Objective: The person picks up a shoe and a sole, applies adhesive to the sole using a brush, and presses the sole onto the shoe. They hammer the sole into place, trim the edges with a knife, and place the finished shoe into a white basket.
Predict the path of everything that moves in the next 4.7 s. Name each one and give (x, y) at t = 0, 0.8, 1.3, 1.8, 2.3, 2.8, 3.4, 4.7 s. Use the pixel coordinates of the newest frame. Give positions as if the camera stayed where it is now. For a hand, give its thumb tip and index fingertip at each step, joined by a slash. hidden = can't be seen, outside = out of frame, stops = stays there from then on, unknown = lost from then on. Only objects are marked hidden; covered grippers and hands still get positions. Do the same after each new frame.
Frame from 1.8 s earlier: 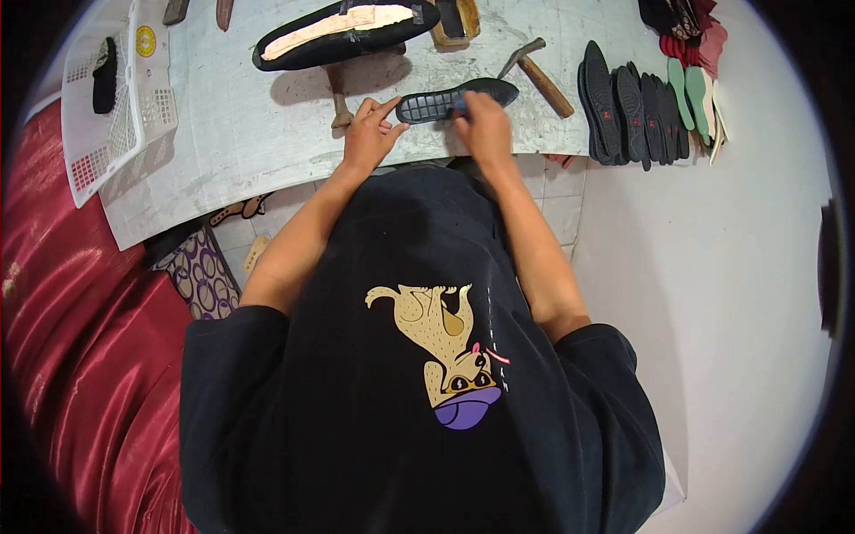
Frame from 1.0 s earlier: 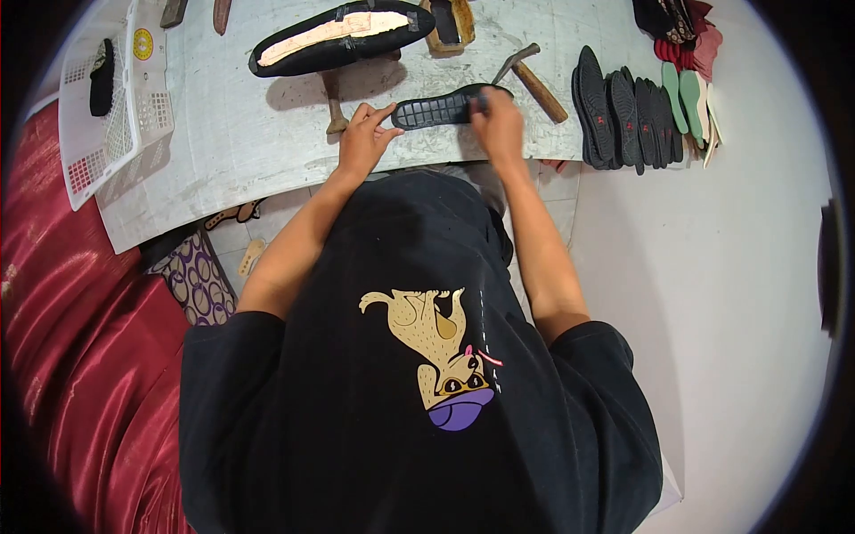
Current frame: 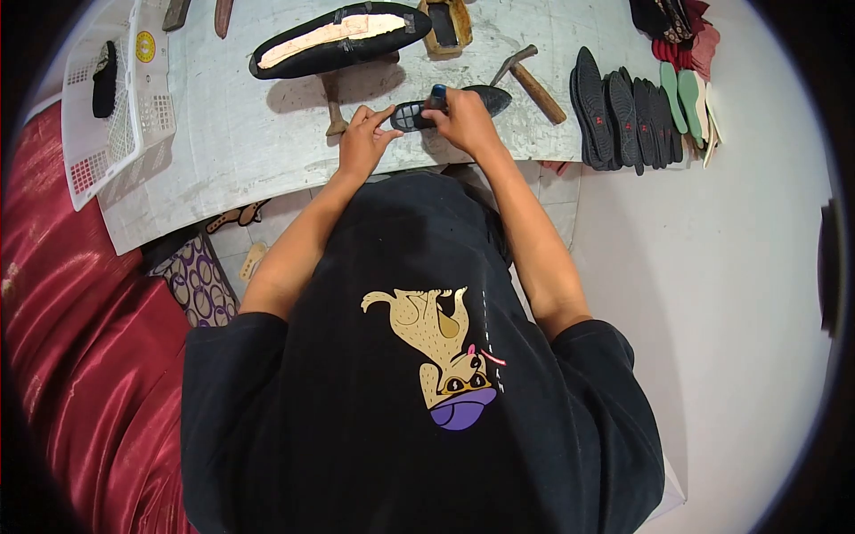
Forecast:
blue-handled glue brush: (437, 97) (430, 105) (435, 108) (432, 107) (499, 102) (487, 104) (480, 93) (489, 73)
right hand: (429, 112)/(434, 107) (407, 119)/(421, 114) (413, 111)/(430, 110) (445, 110)/(444, 95) (479, 98)/(491, 100) (473, 97)/(484, 96) (465, 95)/(479, 97) (469, 76)/(485, 88)

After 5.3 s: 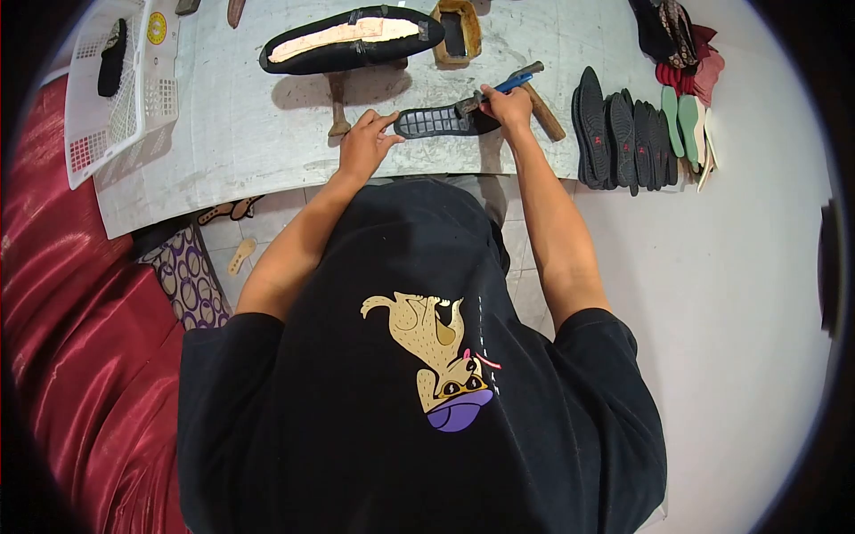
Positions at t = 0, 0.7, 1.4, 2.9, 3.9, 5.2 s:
blue-handled glue brush: (500, 89) (505, 83) (509, 110) (486, 94) (450, 118) (424, 131)
right hand: (481, 91)/(488, 101) (485, 82)/(495, 94) (489, 109)/(500, 119) (467, 100)/(483, 108) (432, 117)/(439, 112) (428, 138)/(424, 119)

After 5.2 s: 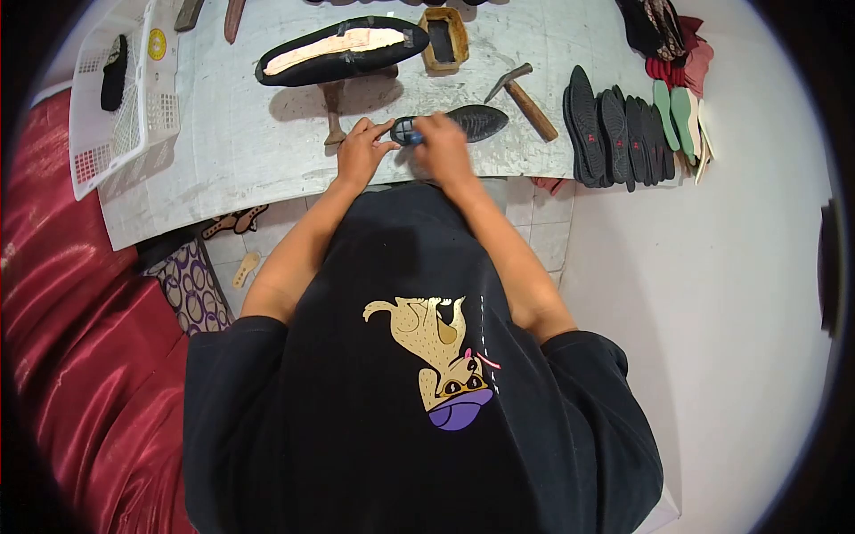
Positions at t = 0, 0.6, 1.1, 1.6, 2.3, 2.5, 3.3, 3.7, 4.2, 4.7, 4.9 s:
black rubber sole: (450, 125) (452, 128) (452, 127) (456, 125) (459, 124) (456, 125) (462, 133) (459, 134) (382, 124) (318, 44) (330, 29)
blue-handled glue brush: (417, 136) (484, 129) (494, 129) (499, 71) (475, 58) stops
left hand: (398, 147)/(393, 121) (400, 148)/(394, 125) (396, 147)/(393, 124) (442, 105)/(425, 72) (397, 114)/(393, 98) (389, 131)/(385, 117) (399, 144)/(397, 129) (397, 142)/(393, 127) (281, 132)/(292, 116) (220, 92)/(234, 74) (246, 70)/(249, 71)
right hand: (421, 143)/(416, 125) (479, 131)/(485, 121) (470, 129)/(478, 128) (494, 59)/(489, 61) (501, 114)/(502, 104) (505, 127)/(506, 115) (507, 137)/(500, 116) (504, 136)/(498, 116) (470, 120)/(464, 94) (441, 39)/(448, 9) (431, 27)/(439, 9)

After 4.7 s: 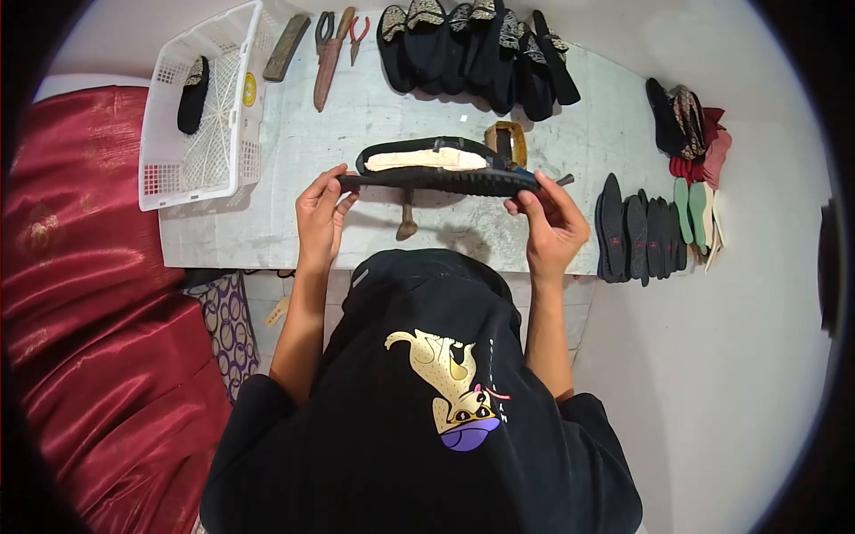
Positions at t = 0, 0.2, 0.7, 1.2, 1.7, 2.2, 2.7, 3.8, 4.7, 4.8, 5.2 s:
black rubber sole: (438, 182) (441, 161) (434, 160) (434, 159) (430, 162) (433, 160) (413, 161) (415, 164) (410, 166) (408, 166) (402, 164)
wooden-handled hammer: (568, 195) (568, 195) (568, 195) (568, 195) (568, 195) (568, 195) (568, 195) (568, 195) (611, 252) (598, 255) (512, 211)
left hand: (335, 183)/(346, 166) (356, 165)/(355, 164) (361, 149)/(355, 154) (377, 175)/(365, 146) (368, 181)/(361, 144) (371, 181)/(363, 146) (348, 184)/(340, 150) (451, 167)/(450, 138) (477, 179)/(481, 157) (475, 183)/(483, 155) (452, 180)/(448, 134)
right hand: (524, 195)/(534, 172) (515, 174)/(522, 156) (503, 169)/(507, 158) (492, 173)/(509, 151) (473, 189)/(491, 153) (480, 184)/(494, 150) (452, 184)/(467, 150) (511, 184)/(531, 149) (583, 257)/(588, 252) (569, 260)/(577, 253) (478, 238)/(481, 227)

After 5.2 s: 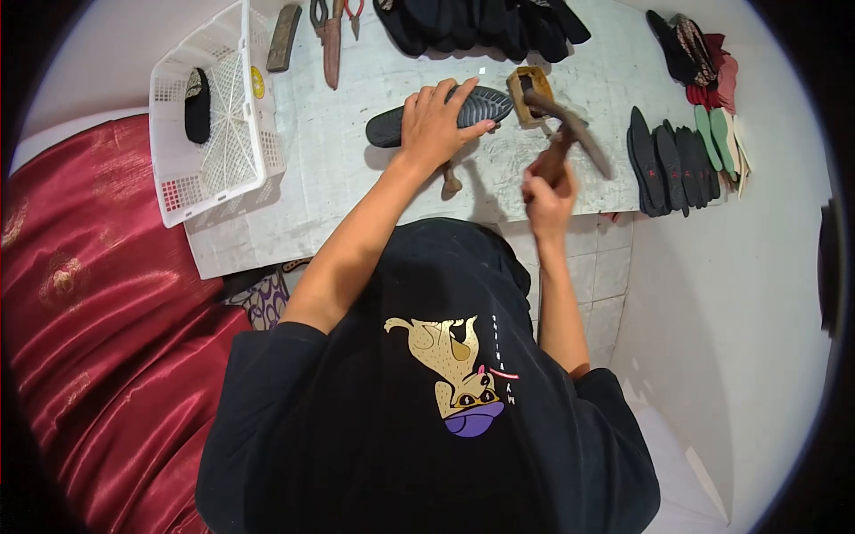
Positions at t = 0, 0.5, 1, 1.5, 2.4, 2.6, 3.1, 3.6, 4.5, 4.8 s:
wooden-handled hammer: (560, 144) (538, 133) (538, 117) (524, 106) (526, 88) (490, 97) (477, 104) (490, 107) (567, 129) (577, 130)
left hand: (491, 126)/(477, 81) (489, 128)/(473, 84) (488, 129)/(471, 86) (487, 127)/(455, 81) (488, 129)/(437, 83) (482, 129)/(431, 82) (478, 130)/(433, 86) (482, 130)/(437, 90) stops
right hand: (530, 178)/(532, 166) (533, 162)/(534, 164) (525, 144)/(531, 149) (512, 136)/(516, 134) (503, 112)/(507, 110) (489, 128)/(488, 121) (484, 133)/(488, 125) (488, 137)/(487, 130) (544, 155)/(546, 158) (555, 164)/(556, 167)

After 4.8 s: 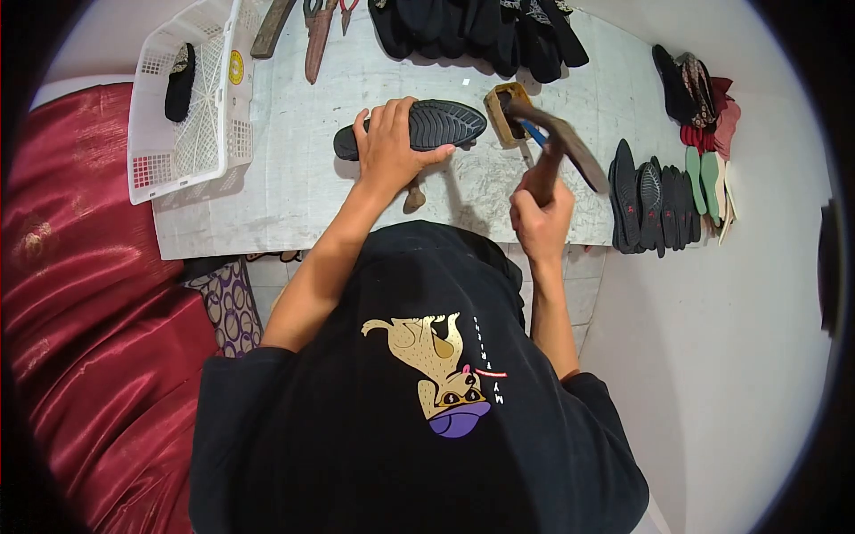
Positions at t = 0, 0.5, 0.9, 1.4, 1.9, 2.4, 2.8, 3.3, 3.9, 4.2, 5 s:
wooden-handled hammer: (549, 158) (501, 171) (482, 178) (459, 183) (460, 186) (464, 176) (542, 169) (532, 159) (464, 151) (481, 173) (484, 187)
left hand: (453, 153)/(410, 103) (450, 156)/(407, 104) (425, 155)/(410, 104) (419, 141)/(407, 103) (414, 142)/(408, 102) (406, 139)/(410, 106) (405, 138)/(411, 106) (404, 141)/(409, 104) (405, 142)/(410, 107) (406, 141)/(412, 105) (398, 160)/(361, 103)
right hand: (521, 191)/(522, 195) (486, 211)/(489, 208) (477, 207)/(481, 202) (460, 213)/(468, 209) (462, 218)/(467, 215) (451, 208)/(462, 206) (506, 190)/(507, 190) (489, 183)/(493, 184) (454, 184)/(458, 169) (474, 204)/(480, 196) (486, 207)/(499, 199)

